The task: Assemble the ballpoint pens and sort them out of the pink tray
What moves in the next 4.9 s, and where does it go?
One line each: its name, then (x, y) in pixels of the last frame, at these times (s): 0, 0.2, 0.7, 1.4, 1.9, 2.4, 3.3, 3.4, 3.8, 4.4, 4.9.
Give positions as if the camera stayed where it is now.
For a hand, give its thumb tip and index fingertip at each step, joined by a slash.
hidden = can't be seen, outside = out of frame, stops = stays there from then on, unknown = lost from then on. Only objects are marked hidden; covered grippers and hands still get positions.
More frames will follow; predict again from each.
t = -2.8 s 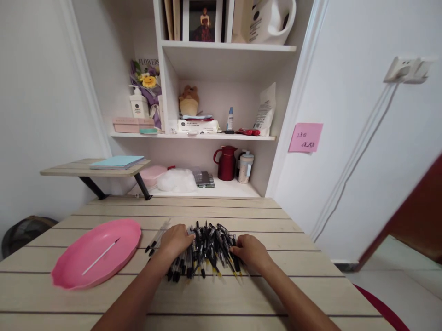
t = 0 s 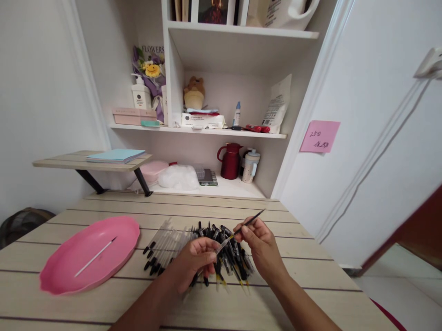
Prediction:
clear pen barrel: (214, 254) (215, 249) (207, 236) (196, 229) (200, 234) (208, 237) (211, 238) (212, 238) (213, 239) (218, 241) (216, 244)
black ink refill: (244, 225) (229, 234) hidden hidden hidden hidden hidden hidden hidden hidden hidden
black pen grip: hidden hidden hidden hidden hidden hidden (239, 242) (239, 242) (239, 227) (232, 227) (227, 235)
left hand: (218, 254)/(219, 249) (218, 252)/(219, 244) (209, 235)/(211, 231) (198, 225)/(202, 220) (202, 230)/(208, 227) (208, 234)/(214, 233) (210, 237)/(215, 235) (210, 238)/(216, 235) (213, 240)/(218, 238) (217, 244)/(221, 241) (218, 246)/(223, 243)
right hand: (241, 230)/(242, 228) (234, 233)/(230, 232) (244, 223)/(242, 228) (246, 237)/(247, 243) (245, 244)/(242, 244) (244, 233)/(239, 234) (242, 245)/(241, 247) (241, 244)/(241, 247) (240, 225)/(240, 223) (236, 226)/(235, 223) (231, 234)/(230, 231)

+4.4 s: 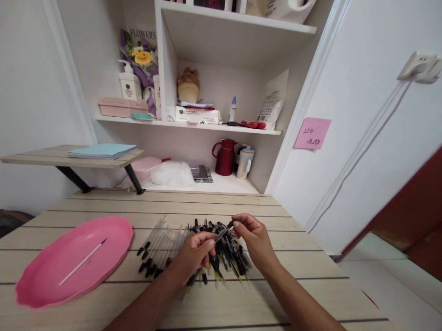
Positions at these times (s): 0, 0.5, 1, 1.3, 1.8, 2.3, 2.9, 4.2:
black pen grip: (231, 224) (226, 232) (219, 235) (218, 229) (216, 232) (220, 236) stops
right hand: (234, 223)/(234, 220) (230, 231)/(228, 228) (221, 236)/(221, 240) (238, 224)/(238, 225) (240, 239)/(237, 239) (235, 228)/(233, 223) (229, 234)/(229, 235) (230, 239)/(229, 235)

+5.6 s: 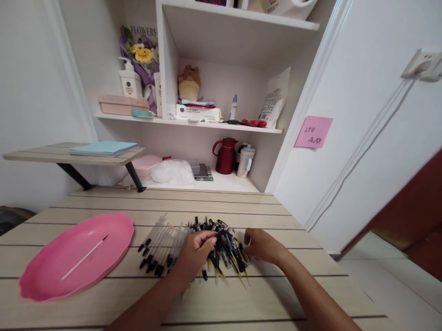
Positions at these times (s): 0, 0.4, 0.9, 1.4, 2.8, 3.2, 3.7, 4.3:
clear pen barrel: (211, 239) (212, 239) (202, 235) (202, 234) (212, 241) stops
black pen grip: (219, 234) (220, 234) (210, 225) (210, 224) (219, 236) (222, 237) hidden hidden
black and clear pen cap: (247, 245) (242, 229) (233, 230) (226, 242) (231, 231) (240, 220) (230, 229) (228, 230)
left hand: (216, 239)/(217, 234) (215, 240)/(218, 236) (208, 232)/(210, 227) (207, 229)/(208, 225) (216, 238)/(221, 237) (219, 243)/(221, 241) (220, 248)/(222, 241) (216, 246)/(219, 238)
right hand: (250, 251)/(247, 247) (244, 232)/(239, 225) (234, 229)/(233, 229) (229, 257)/(223, 239) (230, 240)/(230, 233) (240, 224)/(241, 215) (231, 231)/(229, 227) (227, 234)/(225, 229)

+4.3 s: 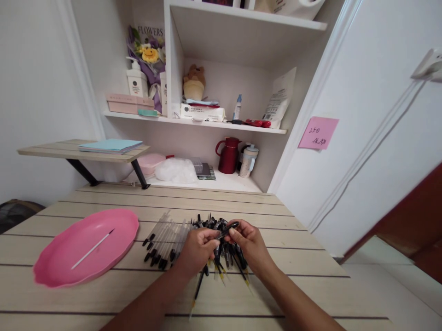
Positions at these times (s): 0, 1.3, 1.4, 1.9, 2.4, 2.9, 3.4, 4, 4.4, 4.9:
clear pen barrel: (217, 238) (100, 236) (103, 239) (89, 251) stops
black and clear pen cap: (231, 227) (112, 227) (114, 231) stops
clear pen barrel: hidden hidden hidden hidden (159, 227) (167, 221) (189, 234) (193, 237) stops
black ink refill: hidden hidden hidden hidden hidden (208, 226) (220, 210) (225, 202) (224, 207) (224, 209)
left hand: (219, 243)/(222, 235) (95, 238)/(100, 229) (104, 233)/(107, 224) (156, 230)/(159, 228) (155, 229)/(159, 225) (167, 224)/(172, 219) (193, 234)/(199, 231) (197, 239)/(203, 236) (199, 242)/(202, 237) (199, 243)/(202, 235)
right hand: (230, 230)/(228, 226) (243, 222)/(241, 226) (242, 222)/(241, 226) (236, 220)/(236, 226) (218, 211)/(219, 218) (206, 224)/(212, 229) (230, 191)/(229, 201) (242, 186)/(239, 193) stops

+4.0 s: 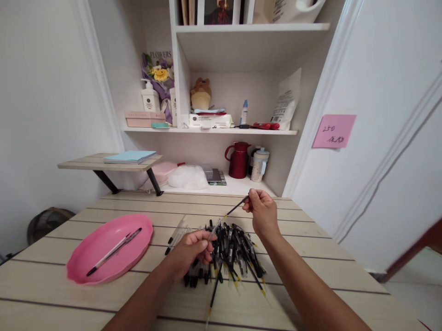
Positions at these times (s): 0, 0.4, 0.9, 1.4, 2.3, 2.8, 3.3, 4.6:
clear pen barrel: (206, 242) (207, 242) (208, 242) (207, 240) (196, 234) (203, 235) (208, 236) (203, 239)
black ink refill: (235, 207) (235, 211) (235, 213) (221, 221) hidden hidden hidden hidden
black pen grip: hidden hidden hidden hidden (222, 233) (221, 221) (220, 213) (210, 224)
left hand: (210, 244)/(215, 241) (211, 247)/(215, 242) (212, 248)/(214, 240) (211, 244)/(212, 237) (201, 233)/(198, 228) (207, 238)/(205, 233) (211, 242)/(209, 237) (207, 237)/(206, 236)
right hand: (253, 190)/(250, 197) (251, 191)/(249, 196) (253, 190)/(251, 195) (233, 204)/(232, 208) (224, 243)/(222, 235) (221, 225)/(222, 217) (221, 215)/(225, 209) (209, 226)/(216, 231)

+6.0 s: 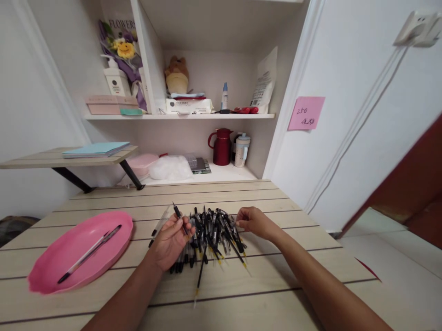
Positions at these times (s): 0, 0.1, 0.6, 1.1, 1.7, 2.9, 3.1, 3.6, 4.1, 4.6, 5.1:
clear pen barrel: (186, 233) (187, 232) (190, 233) (188, 235) (189, 235) (202, 252) (202, 252) (204, 250) stops
black pen grip: (177, 212) (178, 213) (183, 214) (184, 214) (185, 215) (213, 236) (213, 237) (214, 235) (214, 239) (215, 237) (215, 235)
silver pen tip: hidden hidden hidden hidden (242, 233) (218, 225) (216, 228) (218, 227) (217, 230) (218, 228) (219, 225)
left hand: (185, 223)/(182, 217) (185, 223)/(183, 217) (188, 225)/(186, 220) (189, 225)/(188, 220) (189, 226)/(189, 221) (212, 244)/(211, 242) stops
right hand: (240, 227)/(240, 228) (244, 234)/(244, 235) (250, 240)/(248, 242) (252, 238)/(250, 242) (247, 245)/(246, 246) (221, 224)/(219, 222) (218, 229)/(217, 226) (219, 227)/(220, 229) (217, 228)/(217, 230) (220, 227)/(220, 228) (219, 230)/(216, 226)

